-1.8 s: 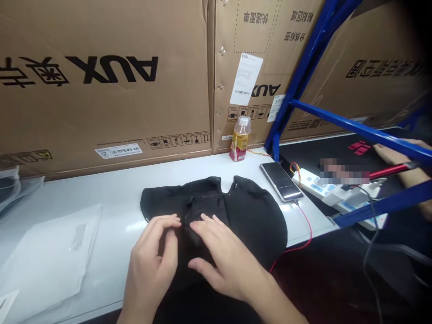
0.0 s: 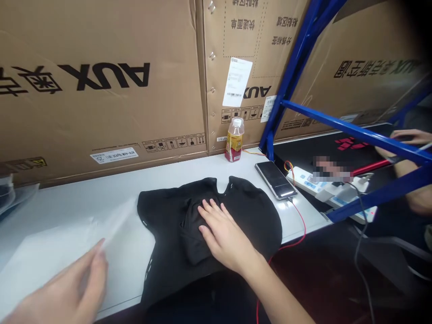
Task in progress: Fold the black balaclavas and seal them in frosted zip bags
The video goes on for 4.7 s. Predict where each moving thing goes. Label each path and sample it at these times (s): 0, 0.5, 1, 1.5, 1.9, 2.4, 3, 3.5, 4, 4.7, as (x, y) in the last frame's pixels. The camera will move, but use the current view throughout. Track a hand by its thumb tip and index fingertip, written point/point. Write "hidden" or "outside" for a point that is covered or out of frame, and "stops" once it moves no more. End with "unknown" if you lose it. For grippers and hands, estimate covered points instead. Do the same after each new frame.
black balaclava: (203, 231) (203, 228) (203, 228) (204, 231) (209, 221) (195, 238) (189, 239) (185, 240) (180, 247) (172, 251)
frosted zip bag: hidden (161, 249) (157, 245) (162, 244) (160, 241) (155, 250) (151, 254) (144, 260) (143, 260) (149, 264)
right hand: (203, 230)/(197, 209) (180, 251)/(176, 242) (191, 251)/(179, 247) (194, 233)/(200, 219) (213, 210)/(221, 196) (192, 253)/(180, 234) (176, 249)/(183, 224) (190, 251)/(177, 234) (180, 260)/(172, 234) (183, 258)/(165, 251)

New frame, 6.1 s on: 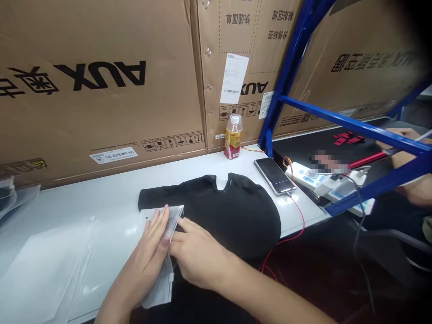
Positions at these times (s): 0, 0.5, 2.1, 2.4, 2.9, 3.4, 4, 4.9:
frosted zip bag: (154, 257) (153, 257) (156, 247) (156, 254) (158, 252) (155, 253) (156, 247) (154, 248)
left hand: (167, 235)/(169, 209) (165, 240)/(164, 212) (140, 302)/(160, 283) unknown
right hand: (173, 253)/(159, 248) (183, 268)/(171, 254) (166, 255)/(167, 251) (164, 281)/(157, 272) (181, 243)/(181, 247) (184, 247)/(186, 251) (182, 250)/(189, 257) (185, 248)/(186, 251)

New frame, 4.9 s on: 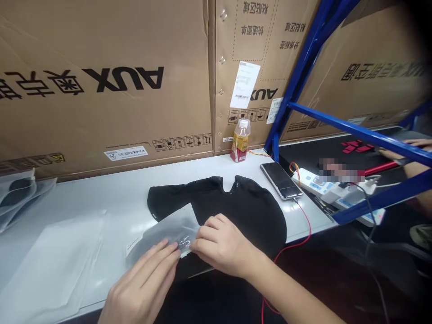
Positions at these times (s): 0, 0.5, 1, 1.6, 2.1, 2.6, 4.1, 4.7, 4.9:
black balaclava: (165, 241) (168, 241) (169, 240) (168, 239) (173, 239) hidden (127, 187) stops
frosted zip bag: (164, 243) (167, 243) (167, 242) (167, 241) (172, 241) hidden (127, 187) stops
black balaclava: (224, 212) (224, 212) (224, 212) (224, 212) (224, 212) (224, 212) (211, 228) stops
left hand: (171, 274)/(182, 256) (176, 264)/(185, 258) (177, 266)/(184, 261) (175, 269)/(184, 263) (178, 275)/(184, 254) unknown
right hand: (194, 246)/(194, 249) (194, 252)/(195, 254) (190, 254)/(192, 256) (192, 249)/(192, 254) (236, 217)/(233, 220) (240, 217)/(235, 218) (221, 182)/(215, 184) (220, 189)/(218, 188) (222, 186)/(216, 187)

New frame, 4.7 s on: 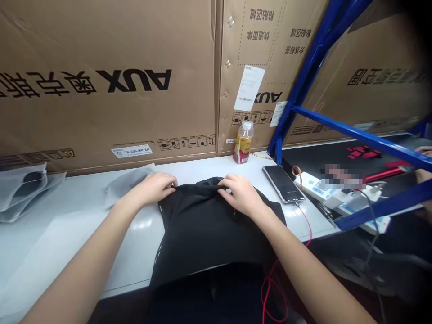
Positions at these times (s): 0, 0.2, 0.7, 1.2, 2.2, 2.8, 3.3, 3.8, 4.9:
black balaclava: (213, 229) (212, 227) (211, 236) (213, 224) (213, 224) (195, 227) (211, 219) (203, 221) (214, 209)
left hand: (177, 190)/(179, 180) (161, 190)/(164, 192) (160, 285)/(172, 253) (154, 242)/(160, 229) (237, 232)/(235, 209) (186, 244)/(193, 217) (205, 251)/(212, 224) (181, 234)/(190, 229) unknown
right hand: (221, 189)/(219, 188) (223, 186)/(217, 187) (268, 255)/(251, 227) (257, 204)/(255, 201) (258, 198)/(267, 195) (223, 221)/(214, 215) (234, 200)/(238, 198) (208, 234)/(197, 215) (214, 218)/(213, 200)

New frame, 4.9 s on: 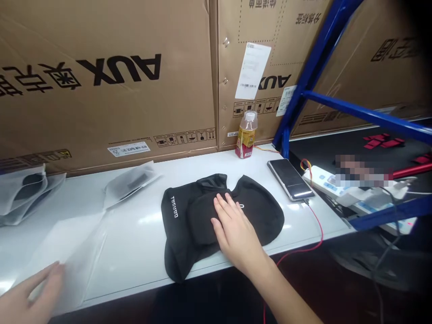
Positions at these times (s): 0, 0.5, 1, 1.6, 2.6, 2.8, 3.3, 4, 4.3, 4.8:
black balaclava: (208, 221) (208, 221) (208, 221) (208, 218) (211, 221) (202, 228) (200, 227) (187, 237) (187, 236) (176, 246)
frosted zip bag: hidden (157, 248) (157, 248) (168, 228) (174, 233) (171, 236) (172, 236) (168, 237) (171, 236) (168, 239)
right hand: (215, 220)/(213, 200) (191, 250)/(179, 245) (194, 255)/(191, 258) (206, 218)/(219, 207) (215, 209)/(228, 192) (211, 228)/(219, 197) (208, 227)/(195, 215) (197, 242)/(189, 241) (198, 232)/(190, 223) (192, 264)/(182, 235)

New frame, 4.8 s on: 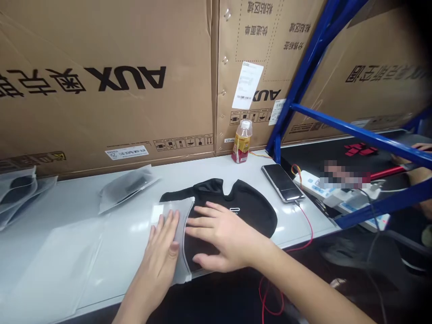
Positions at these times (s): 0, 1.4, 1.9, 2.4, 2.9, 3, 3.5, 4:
black balaclava: (182, 241) (175, 239) (172, 237) (165, 235) (165, 233) (167, 231) stops
frosted zip bag: (167, 241) (168, 241) (168, 238) (163, 235) (161, 233) (162, 231) (166, 232) (167, 230)
left hand: (177, 241)/(179, 213) (187, 240)/(185, 210) (185, 241)/(183, 212) (179, 249)/(183, 222) (178, 242)/(182, 225) (180, 240)/(185, 224) (178, 241)/(183, 216) (175, 238)/(175, 212)
right hand: (194, 262)/(184, 234) (185, 242)/(181, 230) (192, 261)/(184, 235) (216, 259)/(191, 234) (204, 262)/(182, 239) (198, 258)/(180, 239) (187, 272)/(177, 245) (192, 259)/(179, 231)

